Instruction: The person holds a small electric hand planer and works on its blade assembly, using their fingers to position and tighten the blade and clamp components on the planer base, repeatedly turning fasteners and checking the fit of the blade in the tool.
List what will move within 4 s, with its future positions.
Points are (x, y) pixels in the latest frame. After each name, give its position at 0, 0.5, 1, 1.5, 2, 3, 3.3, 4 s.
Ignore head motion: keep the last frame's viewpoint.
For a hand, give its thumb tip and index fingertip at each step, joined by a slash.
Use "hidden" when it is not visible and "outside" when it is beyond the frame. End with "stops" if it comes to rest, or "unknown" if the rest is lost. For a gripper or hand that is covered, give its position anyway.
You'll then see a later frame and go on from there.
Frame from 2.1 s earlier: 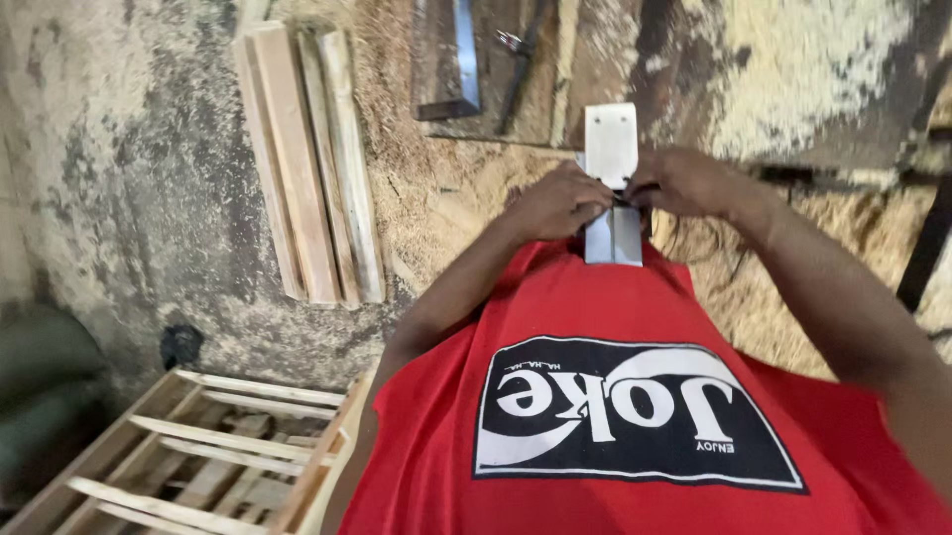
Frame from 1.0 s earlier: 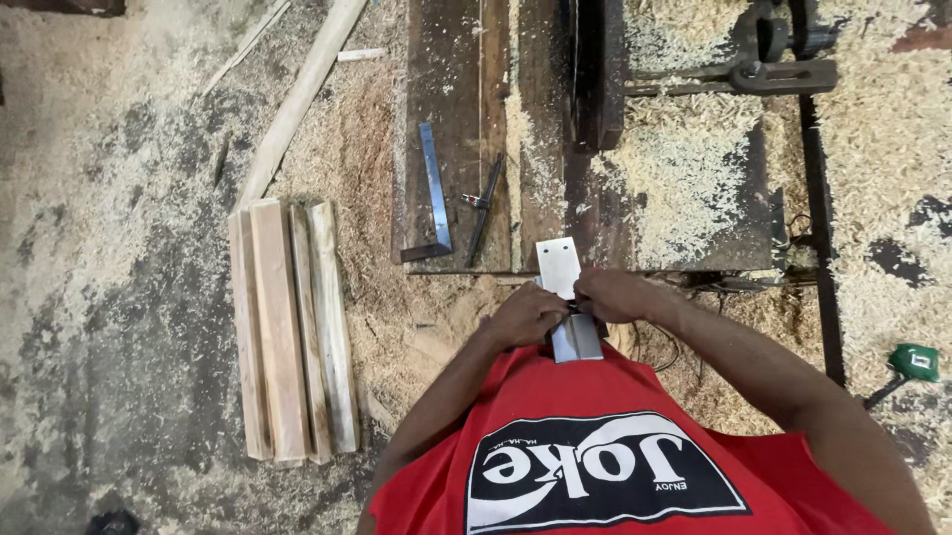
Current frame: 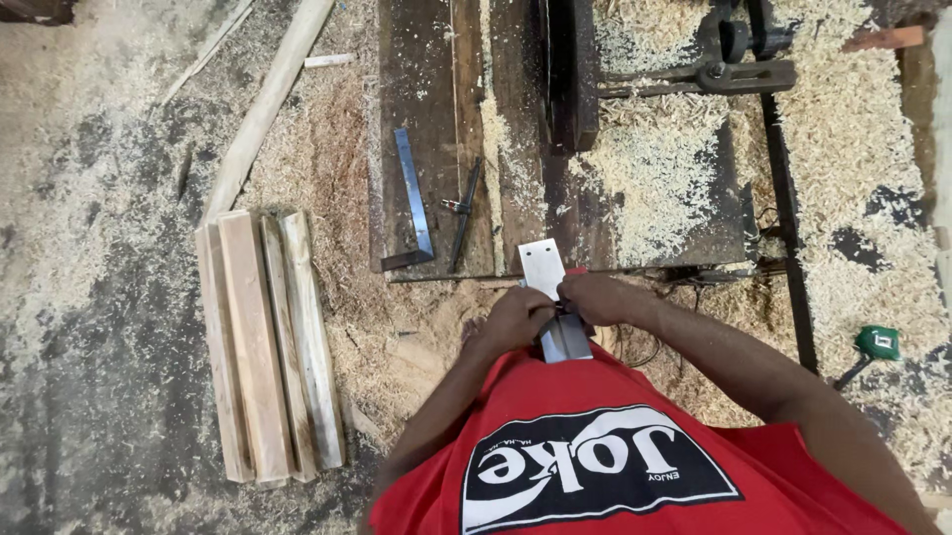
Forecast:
small electric hand planer: (553, 300) (551, 303) (551, 308) (549, 311) (545, 313) stops
left hand: (551, 313)/(551, 311) (539, 317)/(542, 313) (540, 324)/(531, 322) (534, 328)/(535, 327) (524, 323)/(524, 323) (532, 345)/(530, 332) (517, 299)/(522, 296) (470, 245)/(466, 239)
right hand: (572, 308)/(573, 307) (571, 309)/(567, 303) (572, 315)/(567, 311) (570, 319)/(563, 313) (568, 319)/(561, 312) (572, 340)/(562, 328) (561, 325)/(561, 321) (574, 321)/(580, 321)

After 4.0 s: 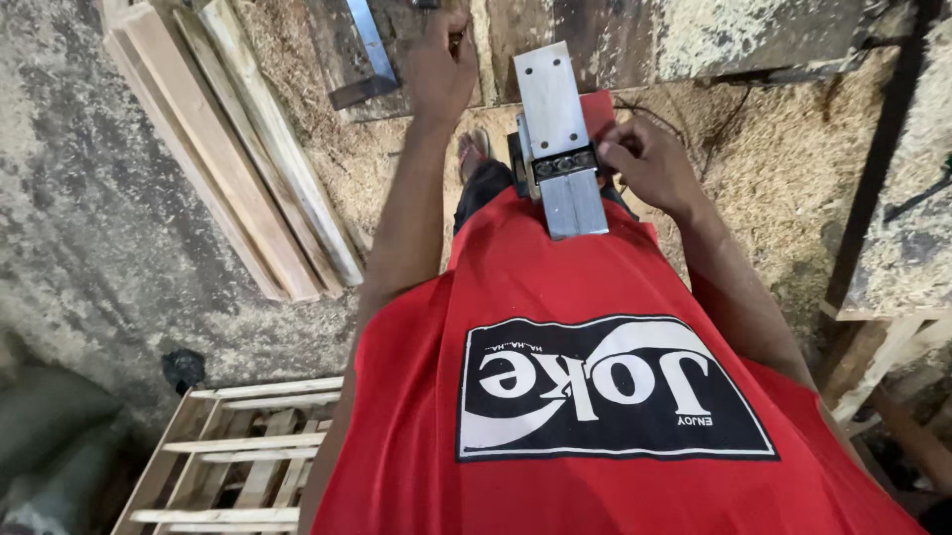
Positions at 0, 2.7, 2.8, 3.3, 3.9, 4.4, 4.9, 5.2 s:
small electric hand planer: (561, 143) (620, 137) (600, 137) (554, 140) (560, 143) (554, 144) (539, 147) (534, 146)
left hand: (467, 37)/(461, 27) (349, 192)/(352, 186) (336, 177)/(341, 176) (409, 34)/(399, 16) (391, 11)/outside (427, 43)/outside (430, 32)/(427, 20) (515, 150)/(522, 136)
right hand: (604, 151)/(611, 148) (646, 140)/(640, 126) (619, 129)/(622, 141) (576, 130)/(585, 147) (583, 141)/(599, 153) (582, 149)/(587, 166) (569, 160)/(577, 166) (561, 165)/(568, 164)

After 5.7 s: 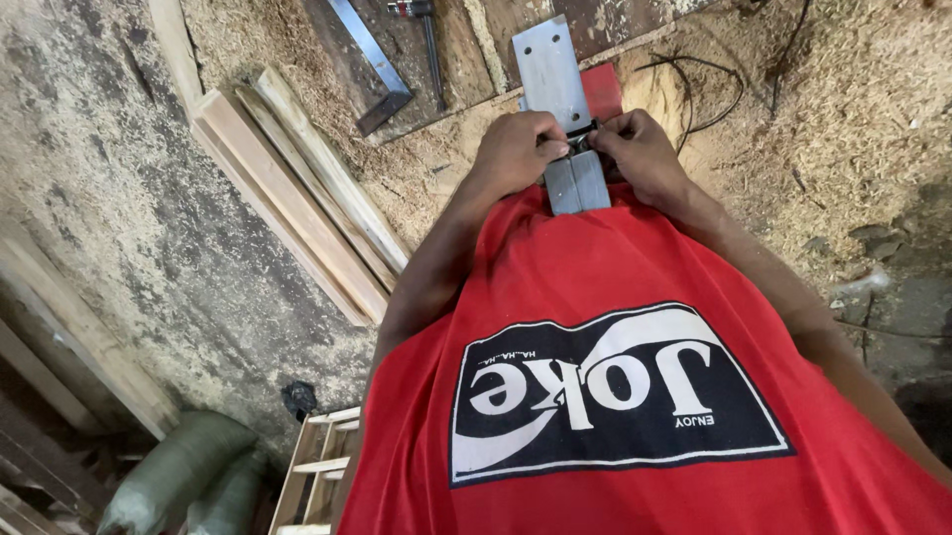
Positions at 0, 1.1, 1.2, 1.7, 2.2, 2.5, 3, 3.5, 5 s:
small electric hand planer: (564, 122) (562, 119) (562, 119) (562, 118) (564, 121) (567, 125) (577, 132) stops
thin metal pin: hidden hidden hidden hidden hidden (515, 99) (584, 170) stops
left hand: (564, 150)/(557, 143) (569, 145)/(552, 144) (567, 143)/(551, 144) (568, 141)/(554, 141) (569, 145)/(567, 138) (509, 119)/(509, 107) (556, 172)/(530, 158) (564, 176)/(539, 166) (564, 183)/(543, 172)
right hand: (593, 133)/(604, 131) (591, 131)/(604, 133) (593, 131)/(605, 134) (594, 129)/(607, 133) (595, 131)/(609, 136) (598, 132)/(612, 139) (609, 137)/(626, 145) (612, 145)/(623, 149) (609, 147)/(621, 150)

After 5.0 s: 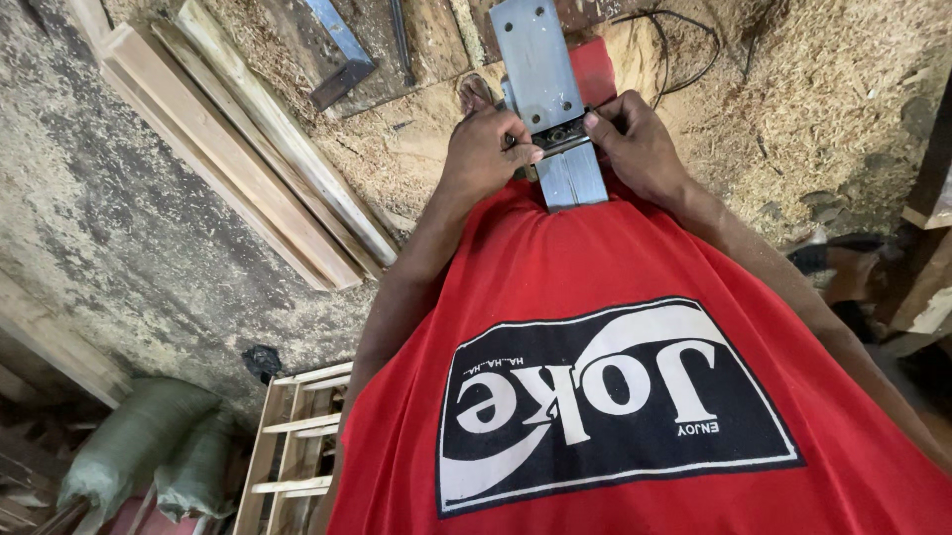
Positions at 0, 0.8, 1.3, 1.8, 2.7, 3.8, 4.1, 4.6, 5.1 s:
small electric hand planer: (552, 108) (557, 106) (551, 105) (551, 102) (544, 81) (558, 56) (554, 53) stops
left hand: (541, 156)/(520, 143) (545, 152)/(525, 143) (521, 140)/(522, 130) (554, 136)/(547, 124) (554, 122)/(554, 114) (567, 82)/(558, 71) (560, 79)/(547, 69) (559, 81)/(552, 78) (565, 81)/(568, 66)
right hand: (590, 120)/(601, 122) (591, 120)/(605, 120) (588, 125)/(599, 116) (586, 120)/(597, 115) (576, 101)/(580, 111) (581, 72)/(585, 63) (583, 70)/(583, 62) (584, 65)/(583, 61) (590, 63)/(590, 56)

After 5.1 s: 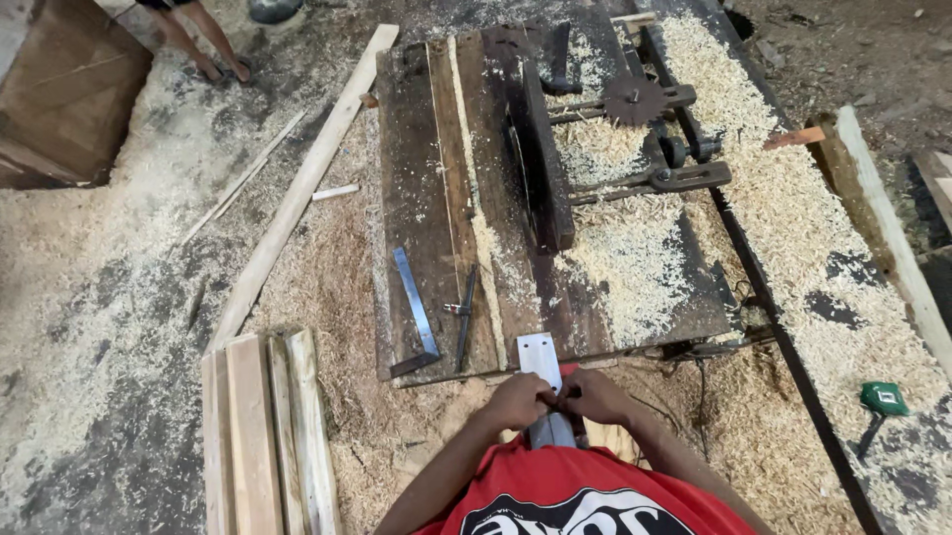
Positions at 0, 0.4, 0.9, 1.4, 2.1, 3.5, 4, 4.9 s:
small electric hand planer: (544, 391) (545, 391) (543, 393) (547, 389) (549, 384) (547, 375) (539, 361) (547, 387)
left hand: (549, 411)/(551, 403) (547, 410)/(541, 403) (547, 412)/(542, 408) (550, 410)/(550, 400) (551, 403)/(553, 396) (554, 395)/(551, 387) (550, 384)/(546, 373) (550, 402)/(554, 396)
right hand: (565, 404)/(565, 400) (567, 405)/(567, 401) (565, 406)/(564, 403) (567, 404)/(566, 400) (570, 399)/(571, 396) (565, 390)/(567, 385) (562, 377)/(564, 378) (573, 400)/(568, 393)

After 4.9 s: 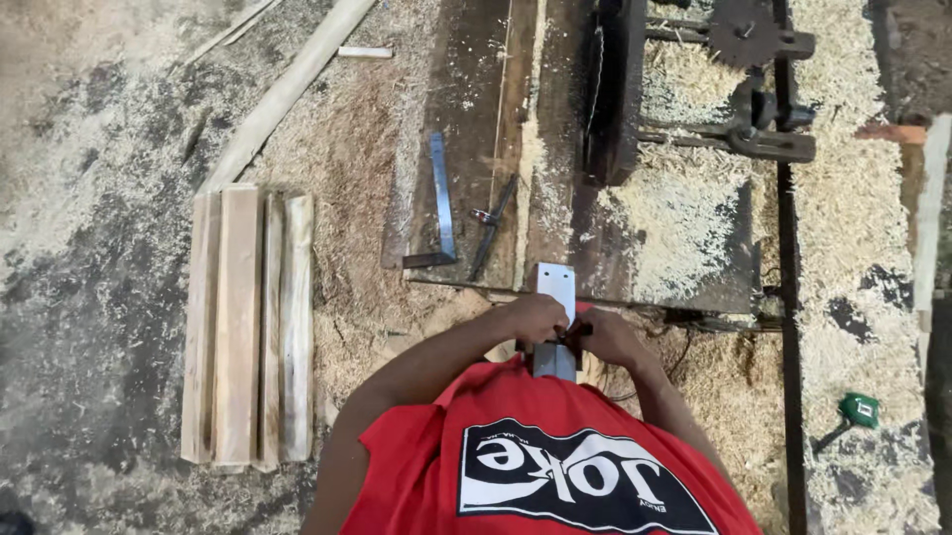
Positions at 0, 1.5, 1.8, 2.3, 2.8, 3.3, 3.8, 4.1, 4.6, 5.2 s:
left hand: (554, 337)/(558, 333) (564, 324)/(567, 318) (556, 339)/(561, 334) (541, 341)/(535, 312) (536, 333)/(531, 297) stops
right hand: (577, 341)/(574, 334) (578, 332)/(579, 326) (570, 343)/(571, 341) (559, 346)/(559, 343) (557, 338)/(558, 334) stops

